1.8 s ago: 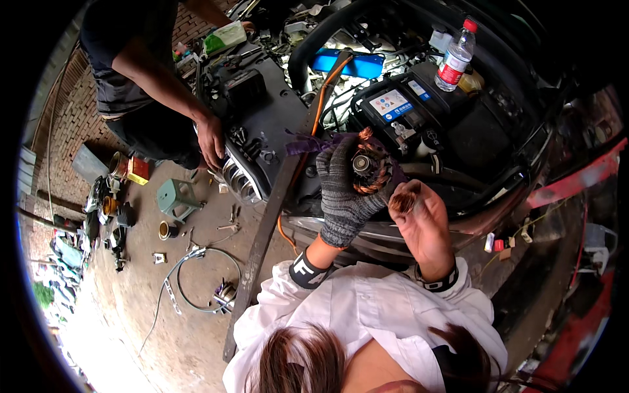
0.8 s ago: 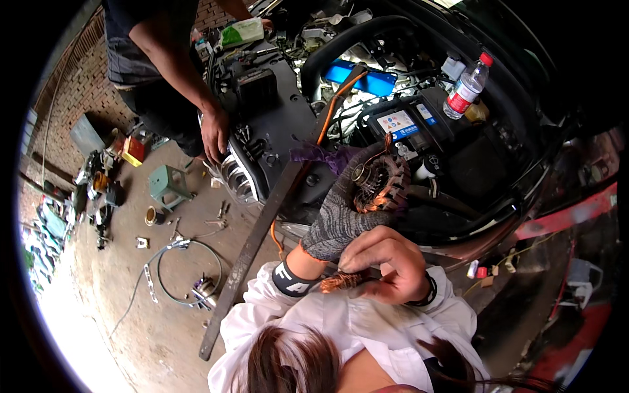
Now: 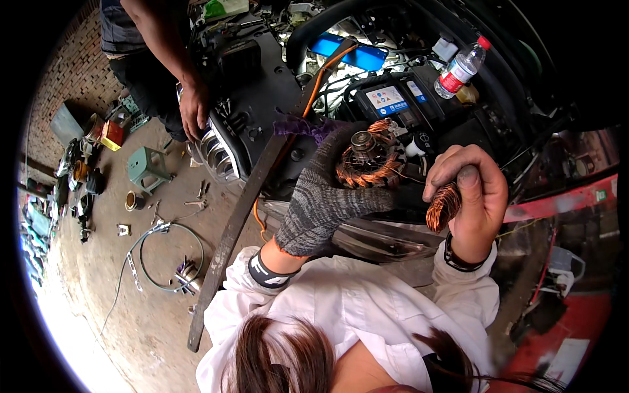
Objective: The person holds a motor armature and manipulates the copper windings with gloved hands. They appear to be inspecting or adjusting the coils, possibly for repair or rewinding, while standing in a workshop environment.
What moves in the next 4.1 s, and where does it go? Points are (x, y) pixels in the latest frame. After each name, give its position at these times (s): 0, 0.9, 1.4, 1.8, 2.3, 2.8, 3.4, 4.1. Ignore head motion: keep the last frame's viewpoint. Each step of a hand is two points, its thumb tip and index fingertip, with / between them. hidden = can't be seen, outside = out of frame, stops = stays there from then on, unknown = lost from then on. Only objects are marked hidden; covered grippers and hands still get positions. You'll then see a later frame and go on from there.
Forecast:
motor armature with copper windings: (369, 157) (373, 163) (367, 163) (344, 161) (331, 162) (319, 158) (314, 158) (323, 146)
tightly wound copper wire bundle: (442, 207) (375, 295) (334, 286) (394, 179) (405, 146) (400, 163) (362, 208) (366, 188)
loosely looped copper wire bundle: (380, 126) (379, 125) (368, 121) (336, 130) (324, 132) (311, 127) hidden hidden
left hand: (395, 204)/(367, 127) (396, 212)/(362, 131) (394, 206)/(354, 130) (369, 184)/(332, 138) (356, 186)/(320, 142) (346, 177)/(309, 137) (342, 179)/(301, 136) (351, 165)/(314, 124)
right hand: (467, 168)/(439, 175) (372, 297)/(354, 279) (325, 280)/(320, 265) (412, 173)/(396, 160) (410, 158)/(406, 138) (401, 169)/(393, 149) (400, 164)/(394, 148) (366, 197)/(357, 173)

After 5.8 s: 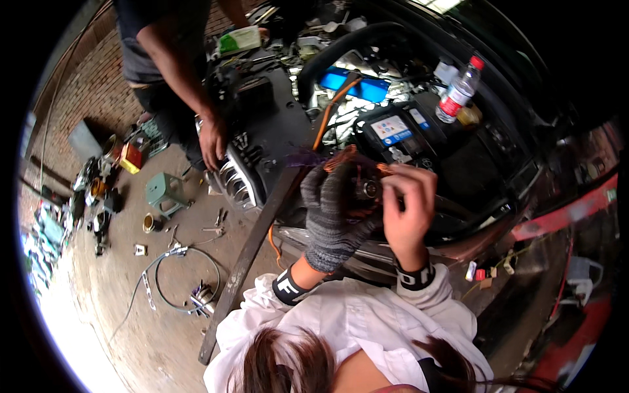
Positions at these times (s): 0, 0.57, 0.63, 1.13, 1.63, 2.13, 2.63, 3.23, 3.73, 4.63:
motor armature with copper windings: (362, 187) (376, 191) (378, 193) (386, 209) (388, 205) (391, 206) (385, 218) (374, 210) (368, 202) (377, 221)
tightly wound copper wire bundle: (384, 169) hidden hidden hidden hidden hidden hidden hidden (392, 179) (402, 195)
loosely looped copper wire bundle: (339, 158) (363, 162) (365, 164) (361, 178) (342, 177) (357, 181) (351, 197) (345, 217) (371, 272) (379, 286)
left hand: (383, 209)/(351, 166) (384, 230)/(342, 160) (384, 233)/(343, 160) (363, 203)/(350, 158) (345, 201)/(337, 168) (367, 244)/(340, 156) unknown
right hand: (391, 185)/(395, 177) (387, 200)/(387, 173) (390, 202)/(389, 174) (392, 214)/(397, 180) (399, 212)/(404, 179) (408, 212)/(406, 179) (404, 220)/(399, 185) (387, 235)/(399, 211) (389, 238)/(398, 234) (386, 248)/(407, 254)

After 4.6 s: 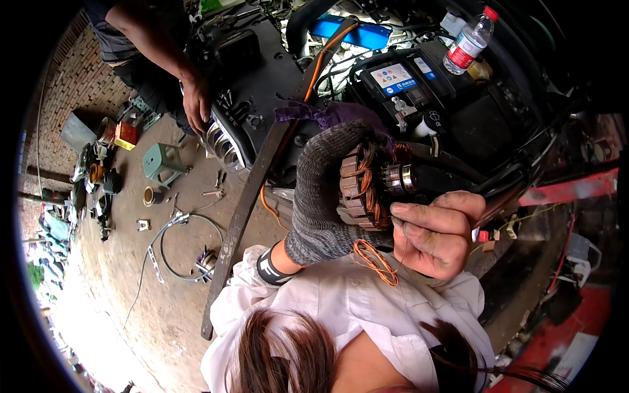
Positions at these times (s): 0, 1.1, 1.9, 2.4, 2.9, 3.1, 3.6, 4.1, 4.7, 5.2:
motor armature with copper windings: (371, 185) (363, 187) (365, 191) (365, 193) (370, 191) (369, 189) (373, 186) (376, 180) (357, 168) (372, 185)
tightly wound copper wire bundle: (401, 152) (429, 211) (431, 223) (441, 228) (439, 227) (436, 230) (441, 232) (446, 213) (409, 167) (422, 146)
loosely looped copper wire bundle: (375, 262) (276, 193) (275, 187) (276, 196) (280, 180) (282, 182) (294, 210) (307, 220) (345, 242) (384, 241)
left hand: (384, 236)/(345, 134) (350, 224)/(358, 163) (354, 219)/(361, 171) (361, 208)/(364, 168) (361, 199)/(370, 167) (356, 205)/(372, 165) (376, 221)/(374, 161) (381, 217)/(379, 163) (380, 202)/(355, 122) (385, 203)/(364, 144)
right hand: (382, 219)/(408, 230) (360, 242)/(426, 150) (376, 233)/(411, 176) (387, 215)/(411, 188) (404, 196)/(419, 187) (401, 196)/(418, 190) (398, 211)/(417, 203) (405, 193)/(422, 190) (451, 184)/(454, 169) (399, 198)/(373, 172)

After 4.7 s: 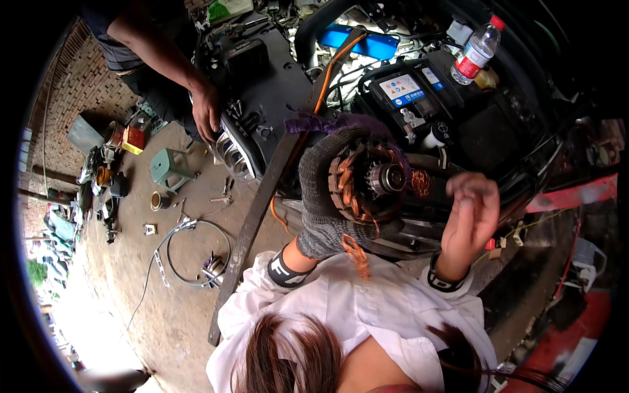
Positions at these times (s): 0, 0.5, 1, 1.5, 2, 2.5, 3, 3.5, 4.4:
motor armature with copper windings: (369, 183) (383, 200) (398, 152) (395, 151) (372, 159) (360, 157) (350, 139) (350, 146) (360, 128)
tightly wound copper wire bundle: (420, 183) (433, 161) (443, 142) (419, 147) (402, 151) (396, 156) (379, 134) (380, 138) hidden
loosely looped copper wire bundle: (356, 255) (393, 254) (396, 204) (395, 197) (385, 207) (361, 204) (349, 170) (356, 175) hidden
left hand: (391, 216)/(368, 137) (396, 217)/(377, 161) (367, 206)/(355, 136) (382, 181)/(368, 127) (379, 188)/(372, 140) (335, 153)/(361, 141) (318, 132)/(353, 118) (314, 137)/(343, 128) (352, 137)/(350, 116)
right hand: (459, 198)/(462, 184) (408, 212)/(384, 186) (413, 172)/(403, 148) (410, 172)/(418, 157) (385, 183)/(383, 171) (372, 190)/(370, 182) (364, 230)/(354, 225) unknown

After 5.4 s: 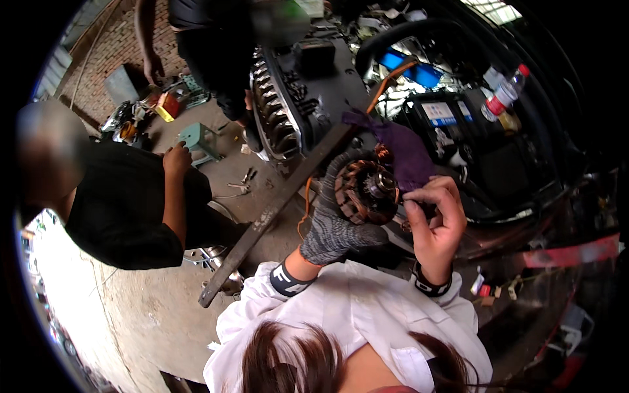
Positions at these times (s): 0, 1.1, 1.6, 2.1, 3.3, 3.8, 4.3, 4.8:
motor armature with copper windings: (368, 192) (374, 187) (370, 178) (365, 179) (375, 193) (386, 186) (389, 176) (398, 166)
tightly wound copper wire bundle: (382, 152) (397, 146) (383, 137) (365, 132) (360, 128) (375, 126) (379, 130) (392, 129)
loosely looped copper wire bundle: hidden (416, 226) (410, 207) (402, 187) hidden (413, 146) (429, 146) hidden
left hand: (382, 236)/(356, 158) (387, 229)/(384, 168) (390, 231)/(359, 145) (390, 226)/(356, 152) (398, 235)/(358, 146) (395, 231)/(370, 147) (401, 224)/(372, 147) (402, 202)/(386, 146)
right hand: (407, 200)/(412, 195) (411, 193)/(417, 192) (408, 177)/(412, 164) (398, 176)/(396, 157) (383, 197)/(392, 164) (398, 194)/(407, 161) (401, 186)/(409, 160) (415, 174)/(421, 151)

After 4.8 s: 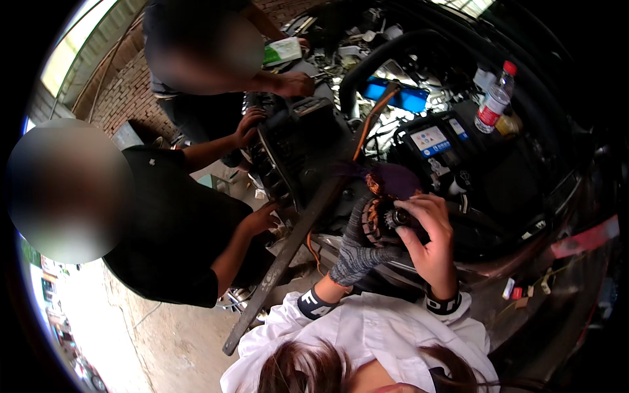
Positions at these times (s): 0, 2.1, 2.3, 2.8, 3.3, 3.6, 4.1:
motor armature with copper windings: (384, 220) (389, 227) (391, 226) (391, 234) (315, 333) outside outside
tightly wound copper wire bundle: (374, 184) (376, 187) (377, 186) (383, 195) (287, 306) outside outside
loosely looped copper wire bundle: hidden (403, 187) (404, 186) (408, 198) (319, 310) outside outside
left hand: (393, 255)/(375, 196) (400, 259)/(374, 199) (400, 259)/(373, 198) (402, 267)/(376, 206) (342, 362)/(291, 313) outside outside
right hand: (400, 228)/(402, 204) (393, 237)/(406, 214) (395, 235)/(407, 213) (394, 239)/(407, 221) (382, 266)/(373, 263) (324, 333)/(336, 334) outside/(280, 392)

